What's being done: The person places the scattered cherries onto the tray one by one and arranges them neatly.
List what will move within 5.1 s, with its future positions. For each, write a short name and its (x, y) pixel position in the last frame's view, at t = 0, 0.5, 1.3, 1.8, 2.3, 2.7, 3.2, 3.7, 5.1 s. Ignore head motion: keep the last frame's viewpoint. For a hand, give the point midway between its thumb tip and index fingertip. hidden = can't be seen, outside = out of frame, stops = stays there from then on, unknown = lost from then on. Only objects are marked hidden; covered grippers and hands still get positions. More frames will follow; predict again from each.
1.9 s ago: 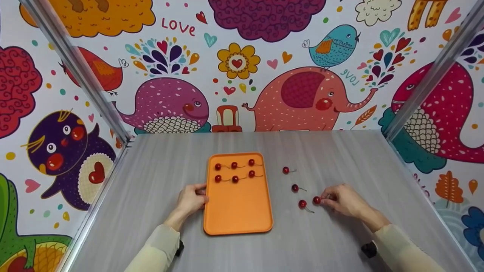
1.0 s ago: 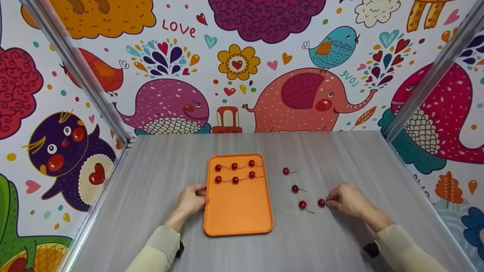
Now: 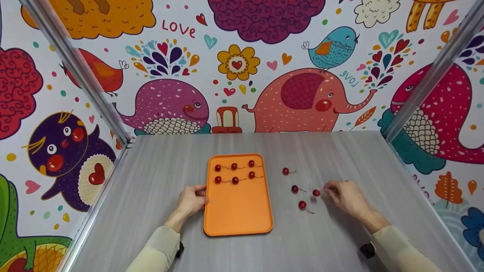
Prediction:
red cherry with stem: (316, 193) (303, 185) (282, 176) (266, 174) (252, 175) (241, 176) (229, 179) (221, 185) (218, 194)
right hand: (325, 194) (312, 189) (290, 181) (273, 179) (259, 180) (248, 180) (238, 183) (229, 189) (226, 196)

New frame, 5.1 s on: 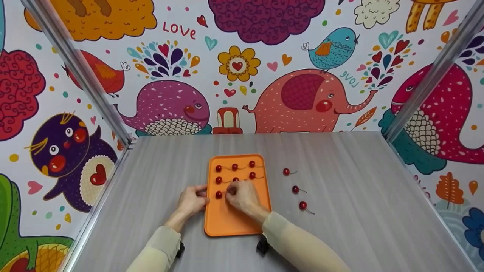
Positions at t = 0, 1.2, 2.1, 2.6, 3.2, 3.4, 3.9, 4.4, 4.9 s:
right hand: (227, 197) (251, 189) (283, 180) (294, 178) (289, 177) (291, 177) (295, 177) stops

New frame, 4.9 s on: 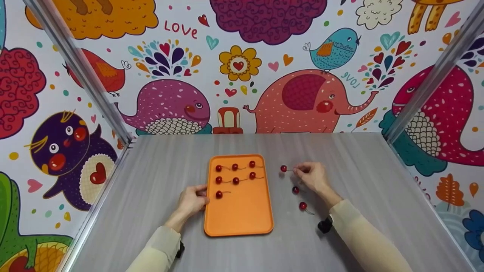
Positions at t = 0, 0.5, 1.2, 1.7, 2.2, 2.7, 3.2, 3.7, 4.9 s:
red cherry with stem: (284, 168) (279, 172) (269, 176) (263, 178) (252, 181) (242, 185) (238, 191) stops
right hand: (294, 174) (289, 177) (279, 180) (272, 181) (260, 183) (251, 188) (246, 191) stops

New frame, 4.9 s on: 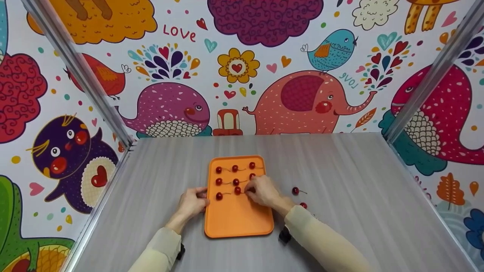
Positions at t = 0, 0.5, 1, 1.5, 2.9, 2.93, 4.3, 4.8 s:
right hand: (244, 195) (244, 196) (245, 196) (244, 196) (294, 190) (296, 191) (296, 194) (297, 195)

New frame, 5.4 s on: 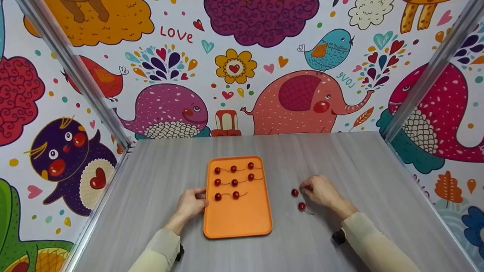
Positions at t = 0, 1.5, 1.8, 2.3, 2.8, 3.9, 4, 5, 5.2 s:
dark red cherry with stem: (295, 193) (294, 192) (294, 189) (285, 184) (269, 184) (251, 189) stops
right hand: (301, 193) (299, 194) (299, 192) (289, 189) (273, 189) (257, 192) stops

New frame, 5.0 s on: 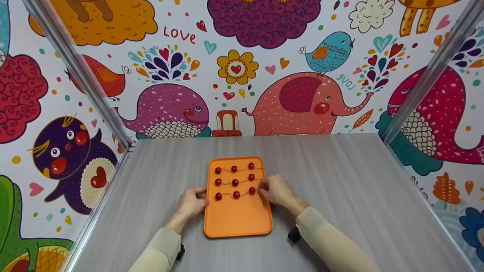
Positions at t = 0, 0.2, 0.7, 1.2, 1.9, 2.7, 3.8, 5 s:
red cherry with stem: (301, 207) (301, 207) (301, 207) (301, 207) (301, 207) (302, 207) (293, 203) (253, 201)
right hand: (258, 193) (258, 194) (258, 194) (263, 192) (285, 195) (306, 211) (297, 210) (257, 205)

